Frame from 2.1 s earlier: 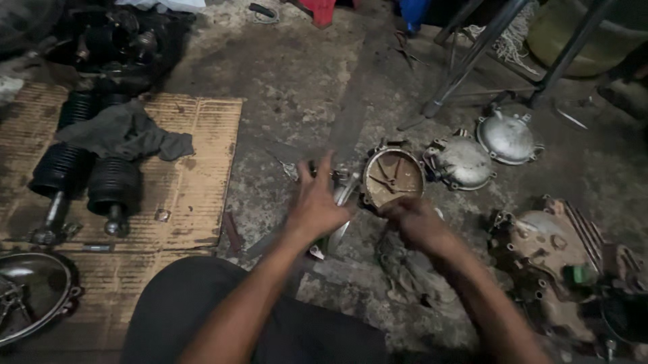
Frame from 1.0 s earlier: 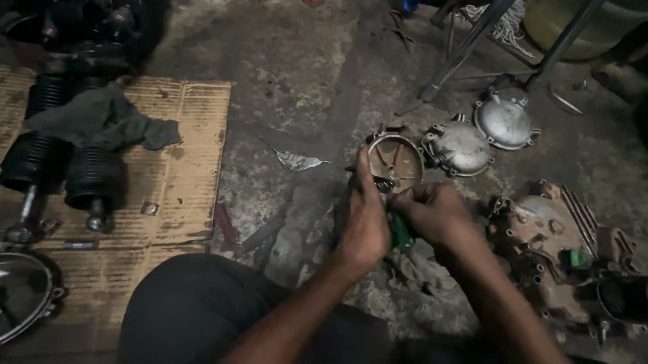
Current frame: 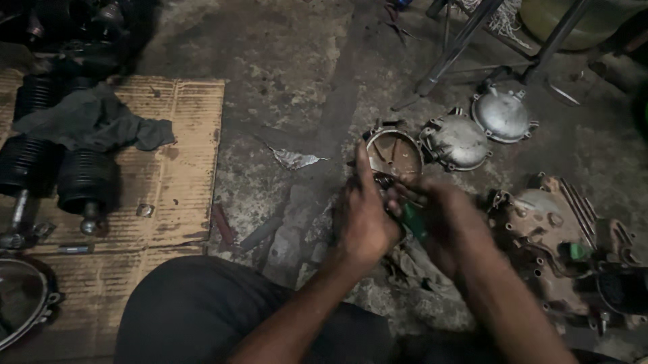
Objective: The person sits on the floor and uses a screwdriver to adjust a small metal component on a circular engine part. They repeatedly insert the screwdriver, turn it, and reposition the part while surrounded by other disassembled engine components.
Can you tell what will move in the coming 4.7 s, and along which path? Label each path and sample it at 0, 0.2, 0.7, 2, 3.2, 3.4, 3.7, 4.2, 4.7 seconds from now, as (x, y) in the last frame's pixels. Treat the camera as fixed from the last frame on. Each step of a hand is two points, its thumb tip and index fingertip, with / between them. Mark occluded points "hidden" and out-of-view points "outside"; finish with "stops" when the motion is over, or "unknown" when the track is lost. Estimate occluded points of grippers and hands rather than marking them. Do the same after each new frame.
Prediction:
round silver engine cover with spring lever: (375, 200) (373, 198) (375, 197) (374, 195) (370, 194) (365, 189) (363, 188) (344, 182) (351, 185)
green-handled screwdriver: (411, 216) (421, 182) (455, 144) (365, 160) hidden hidden (391, 185) (372, 179) (379, 175)
left hand: (391, 208)/(354, 138) (392, 223)/(351, 145) (396, 219)/(351, 137) (383, 205)/(372, 178) (384, 191)/(354, 145) (387, 184)/(337, 134) (379, 194)/(335, 125) (364, 191)/(320, 127) (356, 202)/(328, 129)
right hand: (417, 179)/(408, 178) (418, 197)/(408, 171) (444, 150)/(450, 155) (358, 160)/(365, 155) (377, 193)/(390, 188) (369, 183)/(387, 180) (371, 180)/(377, 186) (361, 172)/(375, 184) (384, 159)/(381, 182)

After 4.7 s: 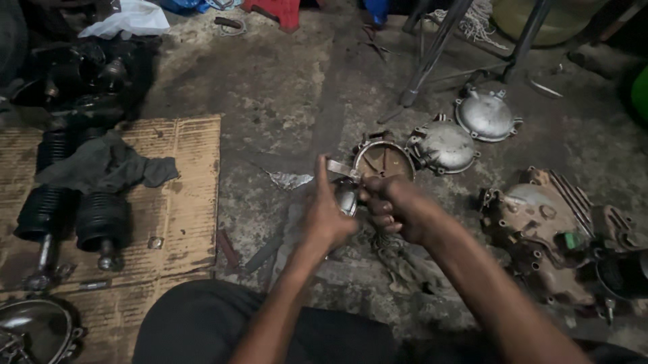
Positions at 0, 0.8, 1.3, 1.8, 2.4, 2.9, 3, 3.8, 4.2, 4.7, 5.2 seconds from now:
round silver engine cover with spring lever: (343, 204) (349, 203) (340, 206) (360, 201) (353, 190) (354, 188) (351, 192) (361, 196) (355, 197) stops
green-handled screwdriver: (367, 192) (371, 187) hidden hidden (354, 143) (367, 85) (435, 41) hidden hidden hidden hidden
left hand: (350, 220)/(316, 155) (373, 214)/(323, 154) (347, 198)/(294, 165) (394, 200)/(329, 149) (366, 205)/(321, 144) (360, 206)/(324, 151) (360, 209)/(321, 151) (380, 210)/(328, 155) (379, 211)/(325, 153) (374, 212)/(320, 152) (371, 207)/(323, 148)
right hand: (370, 176)/(369, 198) (361, 175)/(369, 188) (332, 183)/(337, 181) (370, 181)/(361, 171) (353, 93)/(347, 111) (366, 6)/outside (410, 12)/(406, 8) (376, 183)/(381, 171) (372, 178)/(373, 169) (366, 180)/(371, 171) (368, 173)/(369, 170)

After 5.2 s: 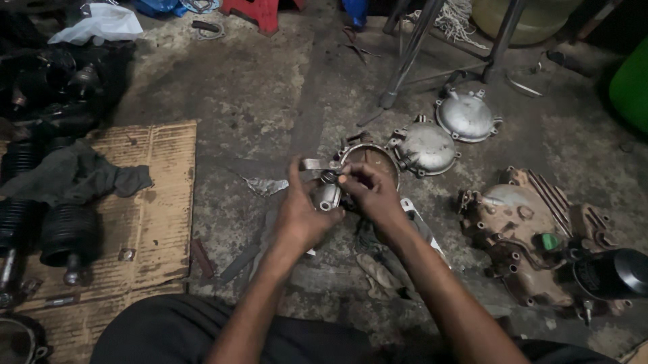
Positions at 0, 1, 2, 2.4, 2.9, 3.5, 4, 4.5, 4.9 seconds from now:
round silver engine cover with spring lever: (326, 200) (324, 210) (323, 207) (325, 208) (326, 213) (313, 210) (314, 211) (317, 213) (319, 212)
green-handled screwdriver: hidden hidden hidden hidden (375, 190) (335, 215) (344, 184) (343, 184) (376, 180)
left hand: (343, 213)/(293, 154) (321, 173)/(307, 178) (338, 189)/(324, 175) (338, 189)/(329, 176) (340, 188)/(331, 179) (311, 178)/(306, 174) (322, 181)/(314, 180) (327, 183)/(318, 178) (326, 182)/(319, 175)
right hand: (340, 178)/(342, 174) (340, 187)/(339, 181) (344, 184)/(339, 165) (340, 182)/(335, 166) (394, 154)/(390, 143) (342, 205)/(334, 202) (343, 187)/(345, 188) (339, 185)/(344, 188) (362, 184)/(368, 178)

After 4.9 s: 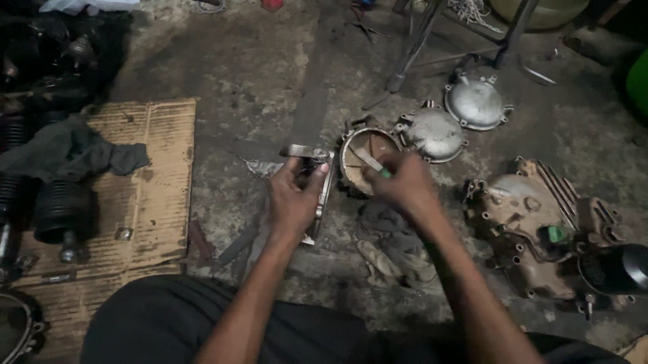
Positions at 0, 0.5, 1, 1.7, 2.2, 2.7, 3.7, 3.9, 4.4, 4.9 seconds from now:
round silver engine cover with spring lever: (319, 198) (329, 197) (327, 197) (326, 196) (332, 199) (346, 198) (339, 191) (333, 189) (329, 187) (326, 191)
green-handled screwdriver: (379, 168) (375, 164) (373, 171) (364, 175) (355, 176) (372, 169) (377, 170) (365, 178) stops
left hand: (327, 168)/(320, 161) (333, 173)/(323, 160) (324, 175)/(325, 163) (319, 172)/(317, 164) (323, 174)/(321, 163) (344, 177)/(335, 169) (353, 195)/(331, 158) (336, 190)/(321, 153) (337, 181)/(334, 150) (327, 164)/(333, 152)
right hand: (363, 172)/(371, 165) (347, 166)/(342, 152) (343, 172)/(342, 164) (332, 180)/(335, 152) (324, 175)/(338, 154) (348, 172)/(349, 149) (354, 177)/(353, 153) (342, 188)/(348, 154) (344, 182)/(362, 156) (344, 181)/(349, 160)

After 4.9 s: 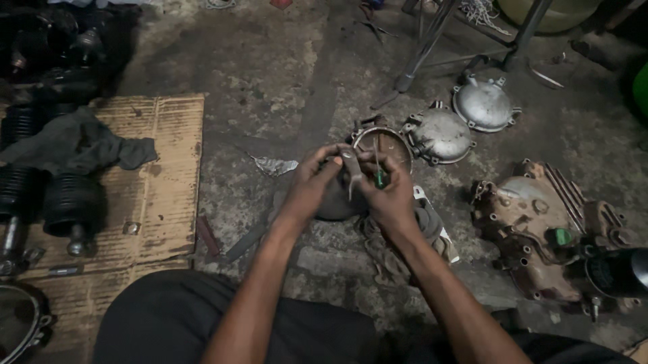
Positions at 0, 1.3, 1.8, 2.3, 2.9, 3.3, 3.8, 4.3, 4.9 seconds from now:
round silver engine cover with spring lever: (337, 188) (340, 189) (342, 190) (342, 192) (348, 193) (352, 194) (352, 198) (354, 199) (359, 192)
green-handled screwdriver: (380, 175) (378, 168) (381, 173) (393, 180) (396, 186) (399, 194) (401, 207) (381, 210) (376, 208)
left hand: (340, 161)/(346, 150) (336, 165)/(339, 152) (350, 165)/(351, 150) (358, 174)/(360, 148) (362, 198)/(343, 178) (363, 204)/(351, 176) (364, 208)/(351, 191) (365, 203)/(348, 184) (365, 192)/(352, 178)
right hand: (356, 179)/(361, 158) (378, 176)/(373, 163) (380, 177)/(372, 163) (381, 190)/(377, 173) (385, 194)/(380, 182) (389, 203)/(377, 196) (390, 216)/(378, 210) (371, 241)/(374, 222) (361, 222)/(373, 221)

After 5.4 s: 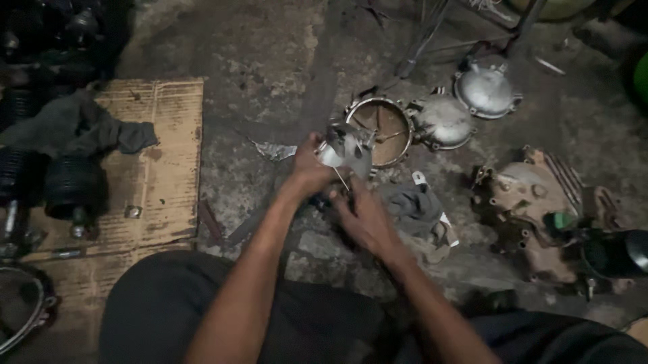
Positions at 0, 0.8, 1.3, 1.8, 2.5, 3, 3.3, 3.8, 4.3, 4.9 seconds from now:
round silver engine cover with spring lever: (339, 163) (349, 170) (349, 170) (350, 171) (350, 171) (358, 170) (357, 172) (360, 172) (351, 171) (361, 171)
green-handled screwdriver: (346, 188) (395, 154) (398, 156) (404, 156) (401, 152) (404, 156) (405, 163) (395, 174) (390, 173) (394, 178)
left hand: (352, 170)/(320, 132) (367, 163)/(351, 132) (362, 153)/(350, 136) (359, 152)/(353, 132) (358, 153)/(352, 132) (371, 182)/(362, 128) (366, 187)/(346, 155) (363, 178)/(343, 158) (363, 180)/(341, 161) (374, 178)/(350, 164)
right hand: (340, 192)/(348, 182) (384, 153)/(380, 137) (382, 153)/(380, 140) (391, 157)/(386, 147) (397, 157)/(390, 142) (395, 162)/(389, 146) (398, 168)/(394, 153) (363, 184)/(385, 153) (383, 184)/(389, 156) (400, 178)/(393, 183)

